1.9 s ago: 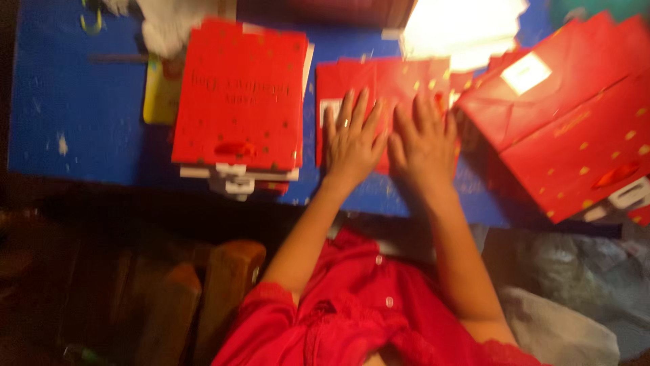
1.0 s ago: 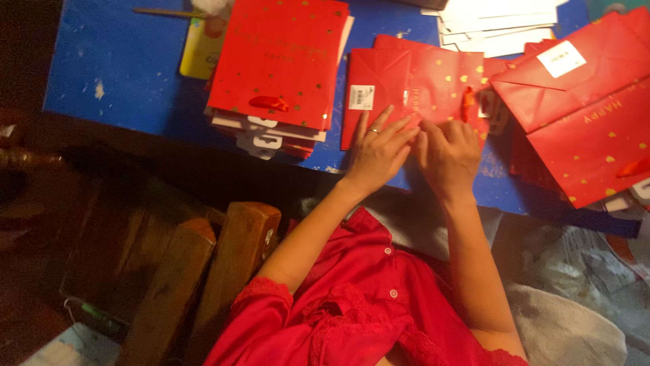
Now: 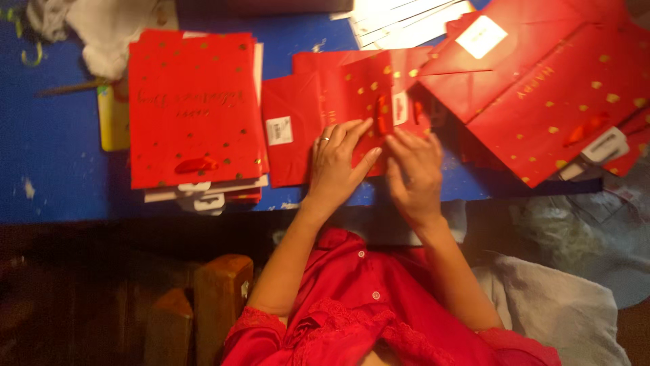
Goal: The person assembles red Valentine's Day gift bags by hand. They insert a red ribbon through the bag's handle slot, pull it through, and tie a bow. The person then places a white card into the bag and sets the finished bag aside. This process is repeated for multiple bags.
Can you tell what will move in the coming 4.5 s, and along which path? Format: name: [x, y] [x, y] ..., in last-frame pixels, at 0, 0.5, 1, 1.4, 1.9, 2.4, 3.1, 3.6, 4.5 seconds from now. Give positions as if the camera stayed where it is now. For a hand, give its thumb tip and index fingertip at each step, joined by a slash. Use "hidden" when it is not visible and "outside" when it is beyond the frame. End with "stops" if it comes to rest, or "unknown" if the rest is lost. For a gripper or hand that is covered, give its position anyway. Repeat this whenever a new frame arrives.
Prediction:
red Valentine's gift bag: [330, 124] [330, 122] [334, 123] [333, 124] [334, 126] [342, 132] [334, 143] [333, 142] [342, 147]
red ribbon handle: [383, 114] [383, 114] [383, 114] [383, 114] [383, 114] [383, 114] [383, 114] [346, 133] [352, 148]
left hand: [376, 152]/[367, 120] [363, 181]/[358, 161] [234, 282]/[232, 279] [232, 281]/[230, 279] [243, 330]/[242, 328] [351, 212]/[348, 202] [345, 159]/[343, 131] [353, 160]/[348, 144] [355, 158]/[354, 149]
right hand: [391, 161]/[391, 136] [382, 169]/[381, 150] [382, 163]/[380, 146] [381, 168]/[378, 152] [384, 171]/[379, 151] [385, 179]/[380, 166] [387, 159]/[377, 145] [362, 139]/[363, 139] [380, 160]/[373, 134]

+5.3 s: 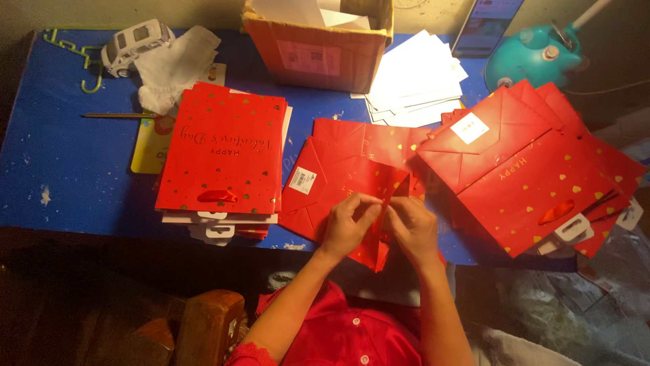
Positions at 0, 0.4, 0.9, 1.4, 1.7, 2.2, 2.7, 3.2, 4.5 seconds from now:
red ribbon handle: [378, 203] [383, 205] [376, 204] [375, 205] [370, 202] [372, 204] [369, 205] [366, 198] [358, 193]
left hand: [379, 206]/[377, 200] [384, 205]/[384, 200] [371, 198]/[370, 197] [373, 194]/[369, 192] [381, 206]/[379, 189] [383, 202]/[381, 198] [371, 195]/[369, 195] [379, 201]/[373, 182] [373, 187]/[367, 185]

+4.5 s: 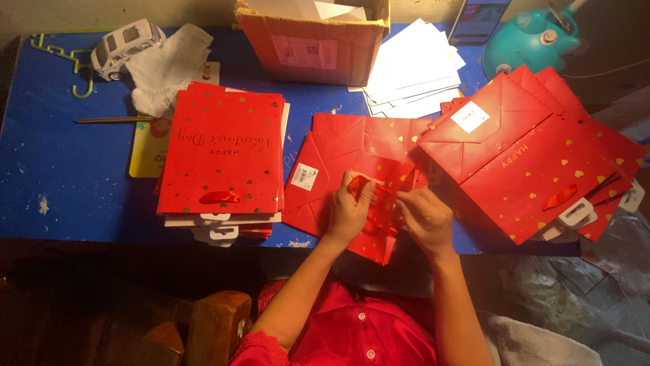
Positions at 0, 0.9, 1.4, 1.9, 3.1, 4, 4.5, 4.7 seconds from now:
red ribbon handle: [361, 186] [369, 181] [358, 204] [361, 212] [371, 216] [328, 178] [354, 143] [363, 143]
left hand: [375, 179]/[369, 178] [393, 194]/[384, 190] [390, 198]/[385, 185] [384, 188]/[378, 188] [390, 196]/[388, 189] [337, 172]/[310, 147] [395, 242]/[384, 209] [383, 210]/[377, 199]

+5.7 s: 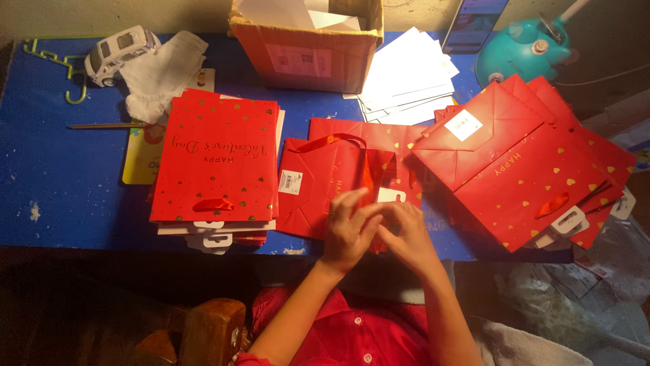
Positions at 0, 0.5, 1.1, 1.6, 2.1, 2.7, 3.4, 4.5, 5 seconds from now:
red ribbon handle: [350, 142] [346, 145] [346, 150] [347, 155] [345, 161] [342, 163] [344, 165] [350, 171] [350, 172]
left hand: [379, 216]/[376, 202] [378, 220]/[373, 204] [372, 218]/[372, 211] stops
right hand: [376, 225]/[380, 210] [384, 218]/[382, 210] [385, 215]/[386, 199] [387, 219]/[389, 211] [384, 223]/[384, 206] [386, 222]/[388, 203] [387, 221]/[388, 206] [390, 215]/[398, 204] [389, 219]/[390, 212]

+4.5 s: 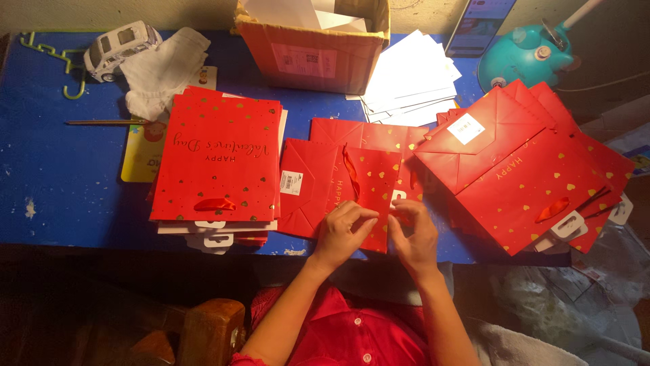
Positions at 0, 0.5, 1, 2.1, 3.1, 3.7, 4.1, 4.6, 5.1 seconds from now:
red ribbon handle: [351, 172] [351, 173] [351, 178] [348, 184] [346, 194] [350, 198] hidden hidden hidden
right hand: [390, 216]/[399, 206] [389, 220]/[391, 214] [389, 221]/[390, 205] [385, 224]/[385, 213] [395, 215]/[394, 209] [393, 215]/[394, 209] [387, 222]/[385, 209] [401, 210]/[401, 204] [391, 218]/[392, 211]

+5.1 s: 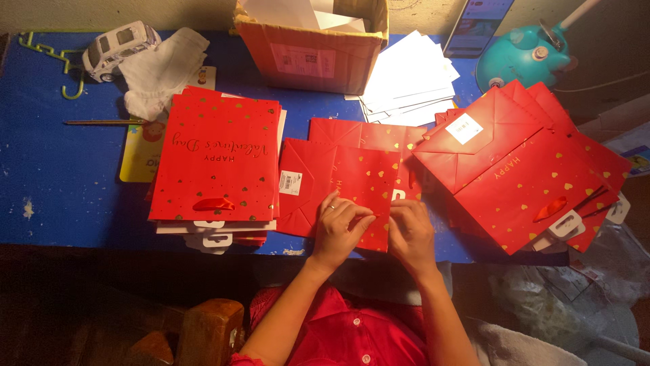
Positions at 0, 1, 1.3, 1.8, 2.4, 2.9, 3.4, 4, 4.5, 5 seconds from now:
red Valentine's gift bag: [336, 193] [336, 195] [335, 196] [333, 198] [332, 200] [332, 201] [334, 199] [336, 196] [335, 193] [378, 226]
red ribbon handle: hidden hidden hidden [389, 261] [389, 264] [387, 266] [393, 252] [418, 208] [405, 203] [431, 177]
left hand: [372, 217]/[367, 215] [369, 217]/[369, 210] [370, 218]/[366, 212] [367, 221]/[366, 215] [367, 224]/[366, 220] [367, 226]/[365, 221] [371, 219]/[366, 217] [388, 261]/[384, 210] [357, 230]/[361, 219] [359, 285]/[355, 286]
right hand: [390, 218]/[390, 211] [390, 218]/[389, 211] [387, 218]/[387, 211] [381, 229]/[382, 221] [382, 231]/[380, 222] [381, 231]/[380, 220] [403, 218]/[397, 212] [449, 215]/[458, 199] [409, 223]/[419, 199] [415, 239]/[423, 210]

